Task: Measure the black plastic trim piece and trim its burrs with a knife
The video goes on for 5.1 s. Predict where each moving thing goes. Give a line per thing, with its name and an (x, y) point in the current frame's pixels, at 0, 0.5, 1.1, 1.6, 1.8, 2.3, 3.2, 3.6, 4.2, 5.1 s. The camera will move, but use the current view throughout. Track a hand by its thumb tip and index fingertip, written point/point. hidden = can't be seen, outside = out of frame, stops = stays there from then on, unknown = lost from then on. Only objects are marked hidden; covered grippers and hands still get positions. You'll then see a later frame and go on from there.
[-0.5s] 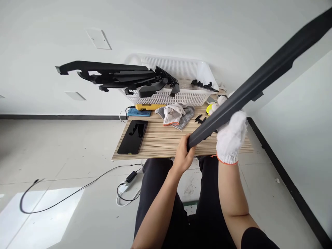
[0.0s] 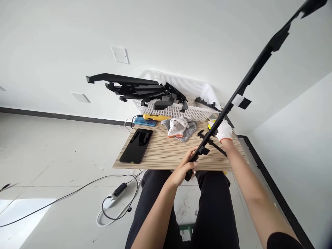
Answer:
long black plastic trim piece: (240, 91) (213, 111) (205, 121) (205, 120) (204, 119) (203, 119) (204, 118) (203, 117) (203, 115) (204, 113)
yellow and black utility knife: (212, 125) (216, 137) (224, 157) (214, 170) (212, 169) (210, 167) (209, 168) (209, 167) (209, 166) (219, 158)
left hand: (198, 164)/(201, 151) (204, 176)/(204, 152) (195, 165)/(201, 152) (192, 156)/(194, 141) (191, 155)/(193, 140) (189, 155)/(192, 140) (190, 155)/(192, 139) (189, 151)/(192, 141) (181, 143)/(188, 143) (193, 151)/(194, 148)

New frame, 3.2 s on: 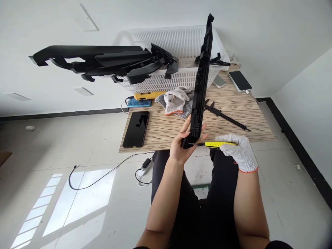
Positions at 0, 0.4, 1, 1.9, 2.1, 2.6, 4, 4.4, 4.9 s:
long black plastic trim piece: (202, 80) (202, 79) (202, 76) (201, 72) (198, 70) (202, 48) (205, 48) (205, 46) (208, 49)
yellow and black utility knife: (215, 145) (214, 144) (215, 142) (228, 131) (230, 128) (247, 84) (226, 114) (231, 108) (228, 115)
left hand: (190, 132)/(192, 113) (189, 128)/(192, 114) (178, 120)/(188, 118) (193, 127)/(195, 123) (192, 123)/(195, 119) (211, 95)/(208, 103) (208, 103)/(212, 100) (212, 113)/(211, 99) (198, 96)/(205, 104)
right hand: (217, 145)/(214, 140) (217, 145)/(215, 139) (217, 142)/(216, 137) (234, 133)/(233, 130) (232, 133)/(233, 126) (239, 104)/(239, 95) (230, 122)/(230, 122) stops

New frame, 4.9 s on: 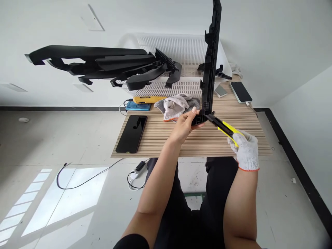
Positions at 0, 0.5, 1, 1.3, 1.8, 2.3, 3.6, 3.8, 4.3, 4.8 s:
long black plastic trim piece: (211, 62) (211, 62) (208, 62) (208, 61) (209, 62) (210, 62) (211, 60) (209, 59) (202, 59) (203, 62)
yellow and black utility knife: (226, 129) (224, 126) (223, 125) (222, 126) (218, 130) (219, 128) (225, 125) (223, 126) (224, 124) (220, 130)
left hand: (197, 107)/(204, 114) (203, 113)/(207, 114) (198, 108)/(204, 112) (196, 106)/(204, 111) (197, 106)/(204, 111) (195, 106)/(205, 111) (197, 109)/(205, 112) (196, 109)/(202, 111) (197, 110)/(202, 110) (200, 109)/(200, 117)
right hand: (230, 133)/(231, 133) (230, 130)/(231, 131) (229, 130)/(229, 130) (225, 133)/(226, 132) stops

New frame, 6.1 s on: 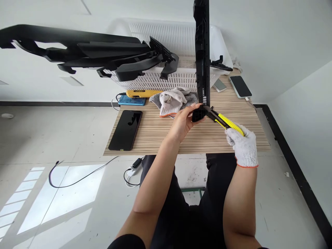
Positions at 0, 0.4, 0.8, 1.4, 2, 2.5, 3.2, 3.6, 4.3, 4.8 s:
long black plastic trim piece: (202, 51) (203, 52) (204, 53) (202, 55) (198, 72) (196, 75) (196, 76) stops
yellow and black utility knife: (223, 121) (219, 125) (219, 128) (231, 117) (232, 117) (227, 127) (218, 128) (218, 129) (217, 132) (219, 129)
left hand: (196, 103)/(201, 106) (195, 104)/(201, 106) (196, 105)/(202, 106) (205, 109)/(198, 113) (213, 116)/(207, 110) (202, 109)/(199, 109) (198, 105)/(198, 107) stops
right hand: (224, 131)/(224, 125) (223, 132)/(224, 126) (224, 133)/(225, 128) (233, 126)/(235, 127) (233, 126)/(234, 128) (229, 134)/(230, 131) (221, 136)/(221, 128) stops

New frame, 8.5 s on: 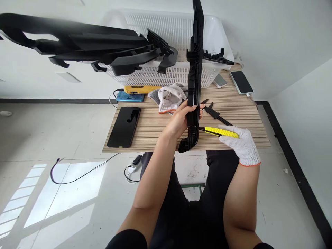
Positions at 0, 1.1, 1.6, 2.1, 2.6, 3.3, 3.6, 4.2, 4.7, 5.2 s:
long black plastic trim piece: (195, 74) (196, 78) (198, 82) (195, 83) (193, 92) (192, 98) (192, 108) (202, 95) (226, 111) (265, 91)
yellow and black utility knife: (215, 131) (216, 132) (216, 130) (217, 129) (218, 128) (216, 131) (215, 133) (224, 119) (249, 118) (286, 127)
left hand: (197, 107)/(198, 103) (198, 102)/(199, 104) (200, 106)/(199, 103) (200, 110)/(200, 102) (199, 102)/(197, 105) (197, 101)/(198, 100) (197, 101)/(199, 100) (208, 105)/(208, 104) (234, 98)/(226, 100) (263, 70)/(260, 82)
right hand: (217, 136)/(218, 126) (218, 137)/(218, 128) (218, 136)/(218, 127) (219, 134)/(219, 126) (219, 135)/(219, 126) (217, 138)/(217, 129) (217, 139)/(217, 130) (209, 135)/(213, 131) (223, 128)/(228, 130) (249, 125)/(259, 129)

